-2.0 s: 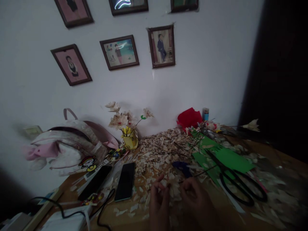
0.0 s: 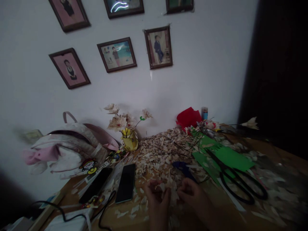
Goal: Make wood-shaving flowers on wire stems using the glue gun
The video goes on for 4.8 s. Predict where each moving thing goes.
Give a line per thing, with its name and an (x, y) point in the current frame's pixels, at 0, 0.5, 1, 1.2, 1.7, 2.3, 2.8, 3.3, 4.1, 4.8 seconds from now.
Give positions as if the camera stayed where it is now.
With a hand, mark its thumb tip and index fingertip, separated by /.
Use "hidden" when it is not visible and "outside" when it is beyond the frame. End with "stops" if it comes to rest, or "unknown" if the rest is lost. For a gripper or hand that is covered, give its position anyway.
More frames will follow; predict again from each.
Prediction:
left hand: (166, 186)/(155, 183) (163, 185)/(153, 182) (166, 188)/(157, 184) (165, 187)/(156, 185) (165, 189)/(157, 188) (167, 190)/(161, 191) (167, 189)/(161, 189) (168, 188)/(161, 189) stops
right hand: (179, 192)/(183, 192) (179, 189)/(184, 188) (179, 192)/(183, 191) (180, 191)/(184, 190) (181, 191)/(184, 191) (179, 190)/(185, 191) (177, 193)/(180, 190) (177, 191)/(179, 187) stops

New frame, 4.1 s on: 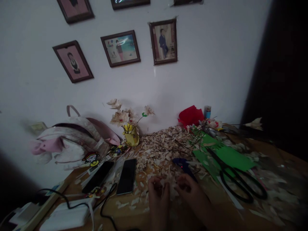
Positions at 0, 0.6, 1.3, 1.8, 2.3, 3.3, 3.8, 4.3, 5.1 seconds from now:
wood-shaving flower: (170, 182) (170, 183) (170, 182) (162, 177) (160, 179) (155, 184) (159, 186) (164, 182) (168, 177)
thin brown wire stem: hidden hidden hidden (186, 181) (181, 195) (181, 196) (177, 198) (181, 201) (183, 199)
left hand: (166, 182)/(160, 180) (167, 183)/(161, 181) (168, 184)/(163, 183) (157, 173)/(154, 175) (155, 174)/(152, 174) (151, 173)/(153, 171) (155, 175)/(159, 171) (156, 171)/(158, 170) (161, 174)/(160, 181)
right hand: (177, 187)/(177, 181) (176, 187)/(177, 182) (177, 186)/(178, 183) (183, 182)/(182, 185) (176, 195)/(177, 203) unknown

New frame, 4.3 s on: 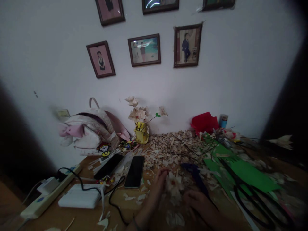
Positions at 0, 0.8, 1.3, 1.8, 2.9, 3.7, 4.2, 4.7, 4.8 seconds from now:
wood-shaving flower: (173, 184) (178, 179) (177, 176) (178, 175) (177, 179) (177, 178) (185, 170) (189, 169) (187, 162)
thin brown wire stem: (190, 207) (192, 205) (190, 203) (191, 203) (190, 199) (190, 199) (196, 204) (202, 223) (191, 213)
left hand: (166, 171)/(167, 171) (172, 174)/(169, 181) (185, 191)/(184, 189) (182, 187)/(181, 187) unknown
right hand: (183, 196)/(185, 205) (184, 190)/(183, 198) (184, 191)/(180, 195) (185, 190)/(181, 193) (183, 194)/(181, 199) (184, 192)/(180, 194) (189, 183)/(186, 186) (190, 185)/(188, 189) (187, 180)/(185, 183)

